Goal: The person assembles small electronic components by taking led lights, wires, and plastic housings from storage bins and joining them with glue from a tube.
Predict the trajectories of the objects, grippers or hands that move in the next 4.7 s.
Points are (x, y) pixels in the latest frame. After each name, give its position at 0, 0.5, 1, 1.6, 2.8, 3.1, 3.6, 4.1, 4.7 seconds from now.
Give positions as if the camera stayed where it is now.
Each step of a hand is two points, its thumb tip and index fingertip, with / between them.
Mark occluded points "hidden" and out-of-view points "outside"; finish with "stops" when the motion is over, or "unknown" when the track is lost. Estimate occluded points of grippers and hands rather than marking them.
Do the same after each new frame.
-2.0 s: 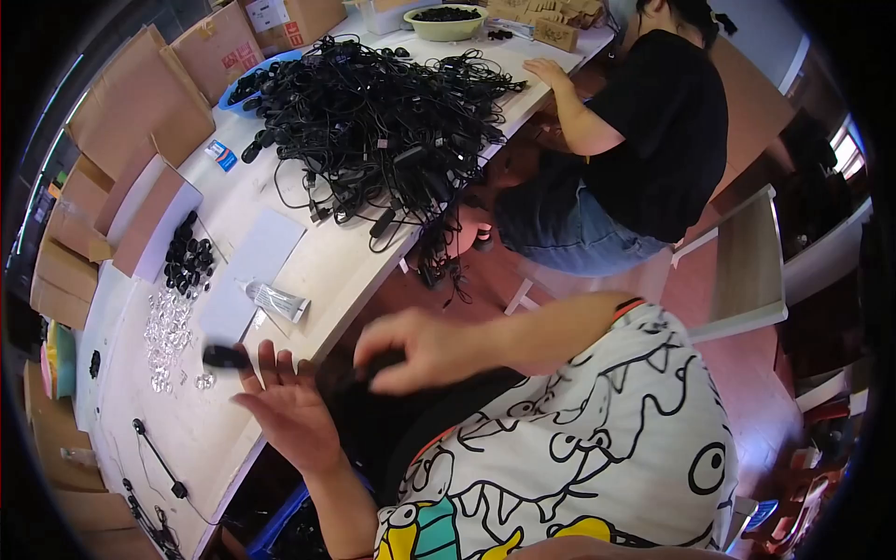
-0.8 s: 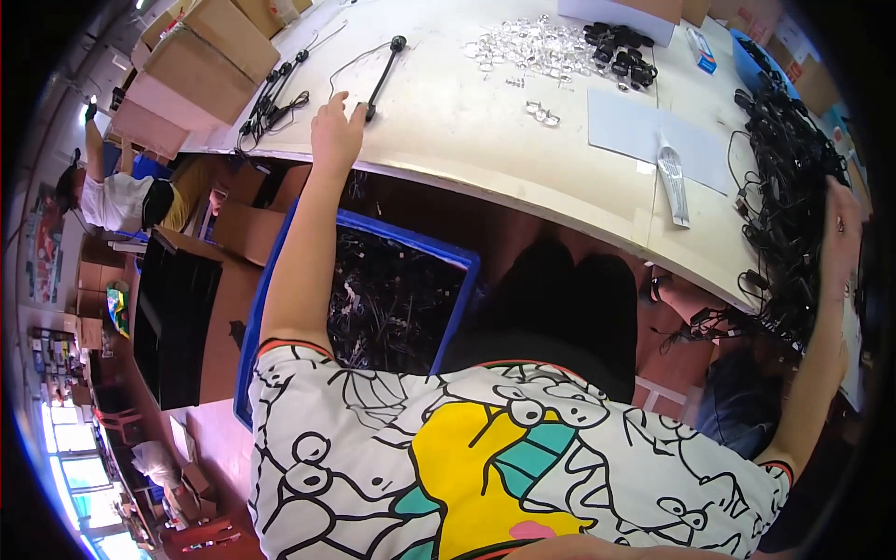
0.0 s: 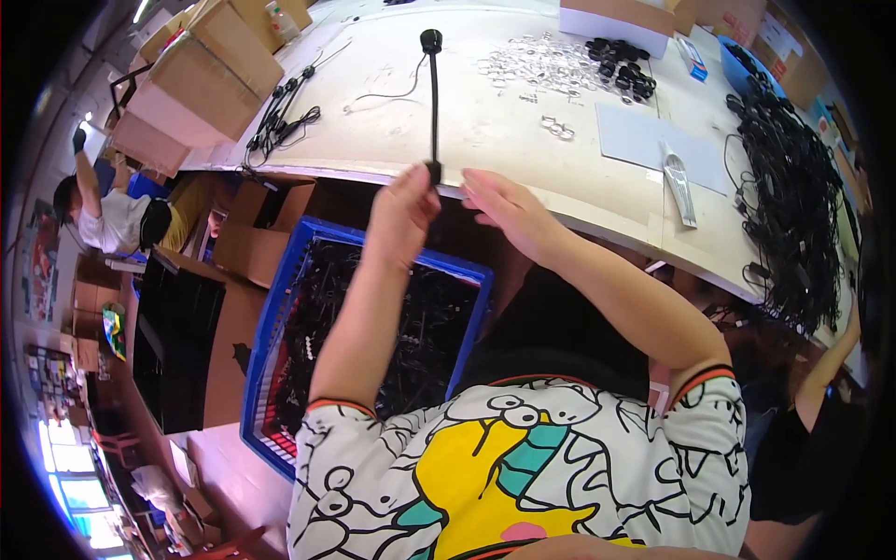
black gooseneck lamp with cord: (434, 105) (512, 202) (498, 196) (594, 287) (602, 310) (603, 316) (605, 322) (609, 318) (602, 315)
left hand: (422, 168)/(431, 167) (428, 145)/(469, 131) (422, 126)/(453, 105) (609, 306)/(612, 272) (577, 274)/(573, 270) (576, 280)/(570, 275) (579, 285)/(575, 281) (579, 284)/(576, 278) (574, 275)/(566, 275)
right hand: (473, 193)/(467, 185) (551, 269)/(539, 277) (591, 322)/(589, 318) (619, 295)/(626, 283) (596, 283)/(588, 291) (595, 292)/(587, 298) (597, 297)/(589, 304) stops

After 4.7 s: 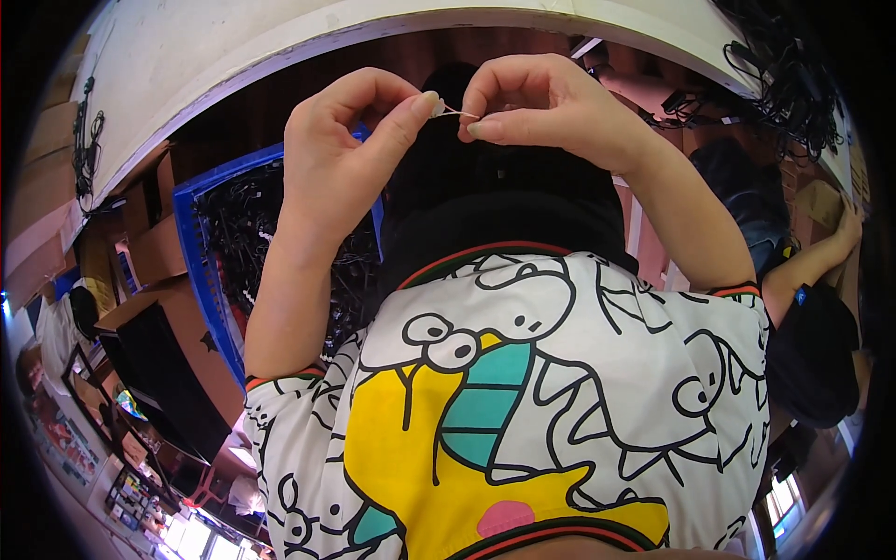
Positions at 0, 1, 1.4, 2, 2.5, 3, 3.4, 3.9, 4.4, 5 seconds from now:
black gooseneck lamp with cord: (504, 148) (508, 140) (505, 137) (510, 134) (505, 132) (479, 122) (477, 127) (464, 101) (483, 111) (525, 119)
left hand: (427, 102)/(418, 106) (428, 127)/(439, 102) (429, 122)/(423, 111) (428, 116)/(421, 110) (435, 125)/(431, 126) (435, 99)/(447, 104) (451, 109)/(453, 110) (450, 106)/(454, 113) (517, 177)/(465, 79) (557, 161)/(542, 64)
right hand: (482, 127)/(474, 127) (474, 116)/(463, 127) (470, 108)/(461, 123) (469, 112)/(466, 122) (467, 113)/(466, 127) (481, 105)/(470, 97) (489, 107)/(482, 94) (494, 116)/(489, 104) (485, 94)/(478, 94) (555, 107)/(574, 87)

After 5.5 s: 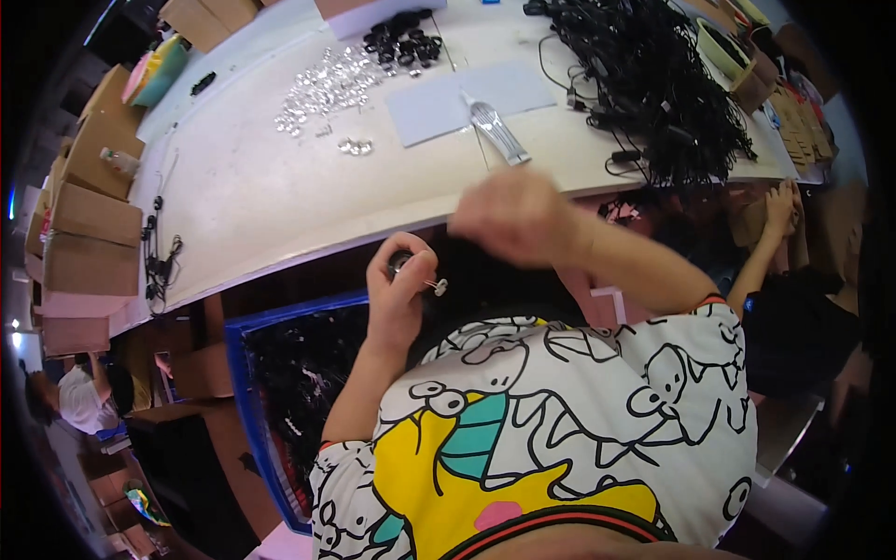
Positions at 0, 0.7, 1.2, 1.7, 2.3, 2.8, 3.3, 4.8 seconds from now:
black gooseneck lamp with cord: (403, 266) (406, 275) (420, 281) (417, 286) (422, 289) (422, 286) (424, 285) (406, 248)
glue tube: (494, 130) (497, 231) (487, 276) (478, 283) (486, 284) (491, 285) (488, 280) (521, 125)
left hand: (427, 257)/(426, 258) (436, 278)/(423, 273) (443, 290)/(440, 276) (437, 297)/(436, 284) (439, 302)/(440, 286) (439, 299)/(441, 285) (439, 299)/(441, 281) (418, 262)/(429, 234)
right hand: (478, 226)/(472, 212) (461, 217)/(474, 224) (462, 284)/(479, 282) (445, 290)/(461, 295) (446, 291)/(459, 292) (447, 294)/(458, 294) (436, 288)/(447, 296) (507, 94)/(521, 93)

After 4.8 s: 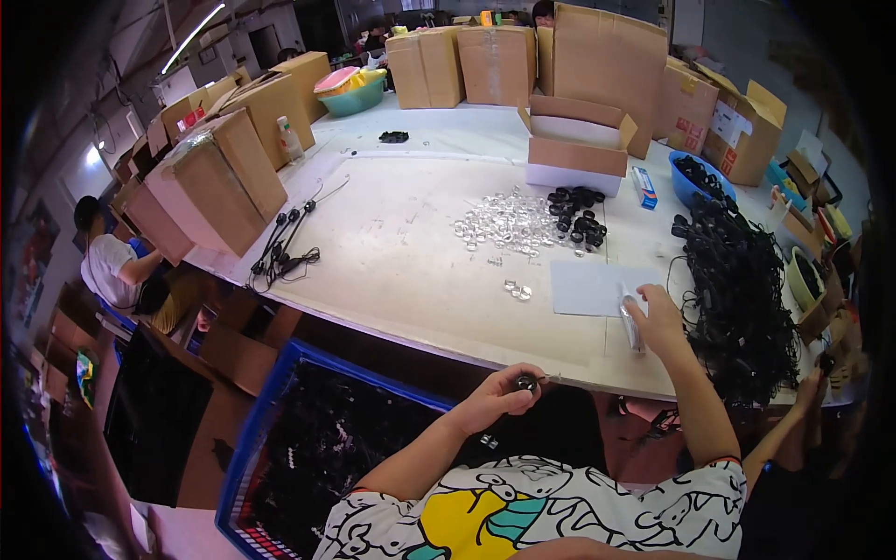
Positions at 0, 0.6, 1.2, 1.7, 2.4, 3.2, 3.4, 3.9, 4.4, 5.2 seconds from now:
black gooseneck lamp with cord: (525, 384) (528, 396) (532, 396) (534, 398) (531, 387) (516, 382) (528, 391) (531, 414) (529, 424) (530, 427)
left hand: (531, 398)/(544, 381) (530, 374)/(542, 337) (533, 379)/(542, 342) (540, 389)/(552, 354) (547, 382)/(550, 339) (547, 384)/(540, 349) (545, 392)/(546, 362) (544, 401)/(555, 396) (545, 416)/(551, 410) (544, 419)/(548, 415)
right hand: (635, 297)/(643, 298) (512, 452)/(509, 444) (519, 450)/(517, 443) (521, 450)/(517, 432) (536, 434)/(534, 425) (523, 438)/(527, 434) (523, 439)/(527, 437) (534, 441)/(530, 440) stops

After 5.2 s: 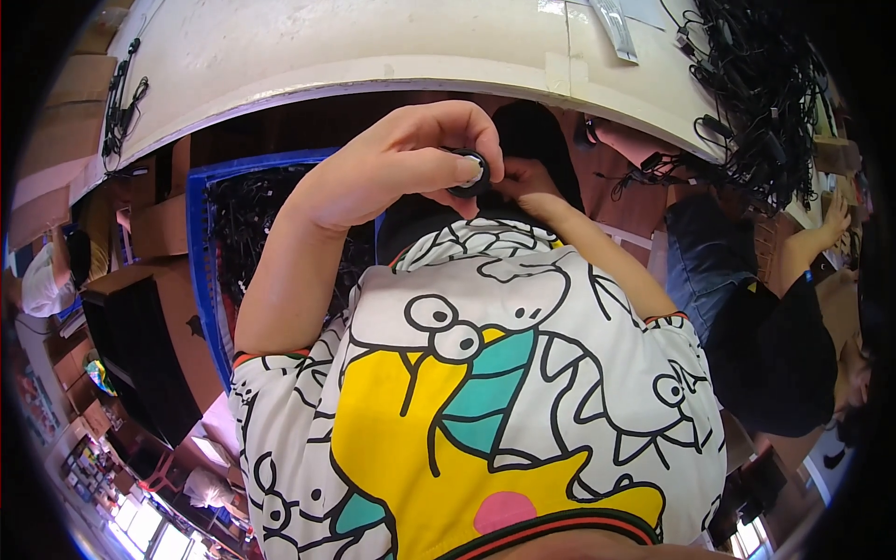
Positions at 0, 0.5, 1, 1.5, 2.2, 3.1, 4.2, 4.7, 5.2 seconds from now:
black gooseneck lamp with cord: (470, 172) (483, 173) (412, 94) (350, 76) (389, 68) (399, 86) (387, 96) (422, 95) (443, 109)
small clear lens: outside outside outside outside (419, 14) (402, 81) (389, 91) (431, 86) (459, 100)
black plastic ring cap: hidden hidden hidden hidden hidden outside (450, 11) (417, 80) (455, 96)
left hand: (477, 172)/(486, 161) (475, 168)/(500, 156) (425, 123)/(434, 73) (368, 98)/(377, 50) (392, 84)/(421, 70) (412, 111)/(423, 85) (399, 120)/(409, 96) (429, 120)/(439, 98) (461, 131)/(462, 105)
right hand: (487, 183)/(483, 178) (483, 184)/(480, 181) (519, 130)/(519, 122) outside (432, 21)/(417, 8) outside (458, 13)/outside (452, 83)/(402, 56) (478, 135)/(441, 77)

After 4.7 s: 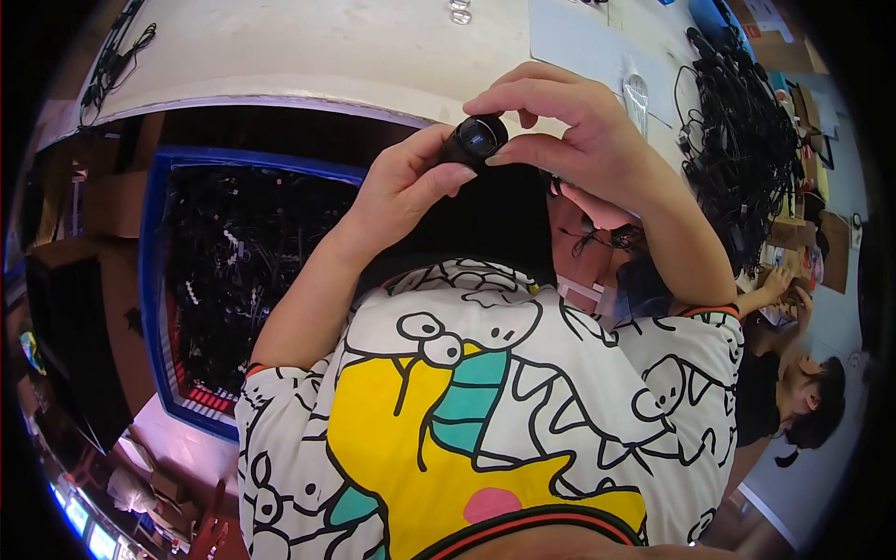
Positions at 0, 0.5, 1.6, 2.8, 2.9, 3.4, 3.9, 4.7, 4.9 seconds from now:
black gooseneck lamp with cord: (466, 144) (490, 167) (436, 135) (709, 145) (800, 157) (747, 131) hidden hidden hidden
small clear lens: (477, 139) (515, 174) hidden hidden hidden hidden hidden hidden hidden
black plastic ring cap: (482, 136) (513, 164) (448, 109) (695, 27) (804, 71) hidden hidden hidden hidden
black gooseneck lamp with cord: hidden hidden hidden hidden hidden hidden hidden (372, 333) (386, 360)
left hand: (470, 172)/(479, 151) (497, 191)/(499, 164) (443, 158)/(452, 148) (438, 63)/(452, 36) (399, 86)/(408, 54) (316, 142)/(319, 109) (386, 252)/(386, 239) (356, 361)/(338, 343) (356, 366)/(333, 348)
right hand: (509, 148)/(480, 110) (521, 203)/(508, 142) (503, 218)/(527, 217) (709, 228)/(717, 210) (783, 215)/(785, 207) (755, 155)/(757, 162) (766, 153)/(763, 129) (409, 122)/(367, 89) (406, 134)/(361, 93)

